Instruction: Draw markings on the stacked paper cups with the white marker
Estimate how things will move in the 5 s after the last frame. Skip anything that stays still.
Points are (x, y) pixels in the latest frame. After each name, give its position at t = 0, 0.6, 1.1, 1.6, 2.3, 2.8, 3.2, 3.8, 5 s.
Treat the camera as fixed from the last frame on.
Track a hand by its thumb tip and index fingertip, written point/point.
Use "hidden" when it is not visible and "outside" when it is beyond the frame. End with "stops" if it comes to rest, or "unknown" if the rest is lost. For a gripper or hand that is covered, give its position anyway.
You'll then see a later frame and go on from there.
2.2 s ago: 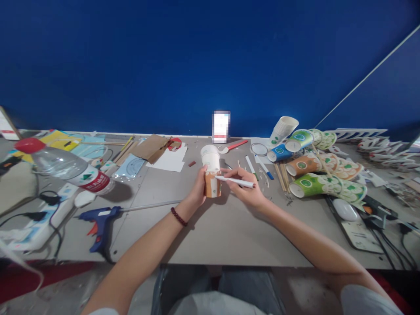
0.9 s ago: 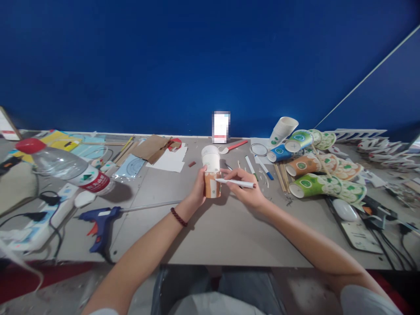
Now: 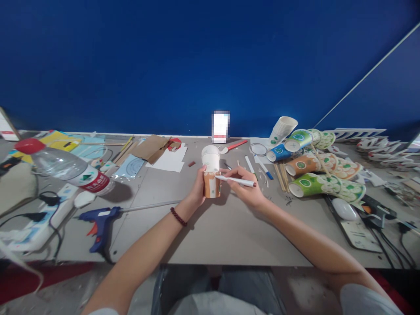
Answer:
right hand: (226, 181)/(226, 179) (227, 181)/(227, 179) (227, 181)/(227, 179) (227, 180)/(228, 178) (227, 180)/(227, 180) (225, 184)/(225, 181) (225, 185)/(224, 182) (224, 187)/(223, 186) (225, 188)/(222, 187)

